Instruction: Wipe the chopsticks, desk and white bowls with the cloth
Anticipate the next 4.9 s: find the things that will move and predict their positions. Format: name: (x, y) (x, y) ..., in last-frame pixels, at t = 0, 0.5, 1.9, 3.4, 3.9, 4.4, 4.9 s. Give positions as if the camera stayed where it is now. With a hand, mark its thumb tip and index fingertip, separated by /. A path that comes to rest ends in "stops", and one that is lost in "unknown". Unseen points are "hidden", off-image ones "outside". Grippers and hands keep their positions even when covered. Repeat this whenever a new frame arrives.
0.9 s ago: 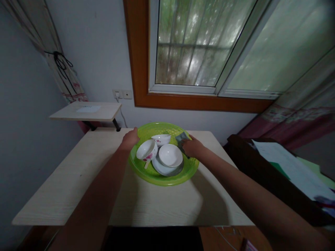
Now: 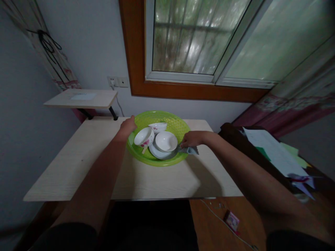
grey cloth: (188, 149) (174, 123) (177, 153) (181, 131) (177, 149) (181, 131) (178, 156)
left hand: (135, 127)/(134, 120) (135, 127)/(134, 120) (135, 127)/(134, 121) (136, 140)/(130, 126) (135, 136)/(133, 125) (131, 132)/(133, 123) (131, 130)/(129, 126)
right hand: (182, 147)/(188, 150) (180, 134)/(173, 132) (179, 153)/(182, 156) (179, 135)/(178, 137) (171, 152)/(177, 156) (180, 138)/(179, 140) (177, 151)/(182, 154)

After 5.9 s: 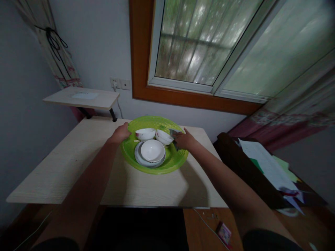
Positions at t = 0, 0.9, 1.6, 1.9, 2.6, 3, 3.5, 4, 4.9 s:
grey cloth: (176, 137) (171, 154) (174, 131) (175, 133) (177, 134) (176, 133) (176, 133) (177, 134) (179, 141)
right hand: (176, 143)/(171, 140) (172, 161)/(175, 161) (177, 140)/(171, 138) (178, 140)/(173, 139) (179, 140)/(176, 140) (179, 138)/(171, 131) (178, 135)/(171, 133) (176, 133)/(172, 134) (179, 143)/(175, 146)

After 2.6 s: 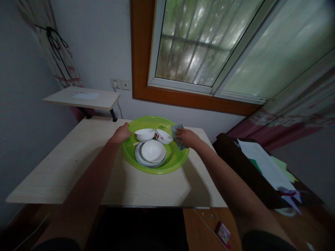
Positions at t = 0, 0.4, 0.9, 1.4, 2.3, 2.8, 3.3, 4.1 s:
grey cloth: (177, 135) (176, 133) (176, 134) (177, 134) (179, 141) (176, 138) (176, 137) (171, 129)
left hand: (131, 134)/(130, 128) (133, 133)/(131, 127) (128, 128)/(129, 124) (127, 136)/(127, 126) (130, 130)/(129, 123) (131, 134)/(128, 126) stops
right hand: (180, 140)/(176, 140) (179, 138)/(171, 132) (178, 136)/(171, 133) (176, 134)/(172, 134) (179, 143)/(175, 146) (175, 141)/(177, 144) (175, 143)/(175, 147) (173, 139)/(167, 139)

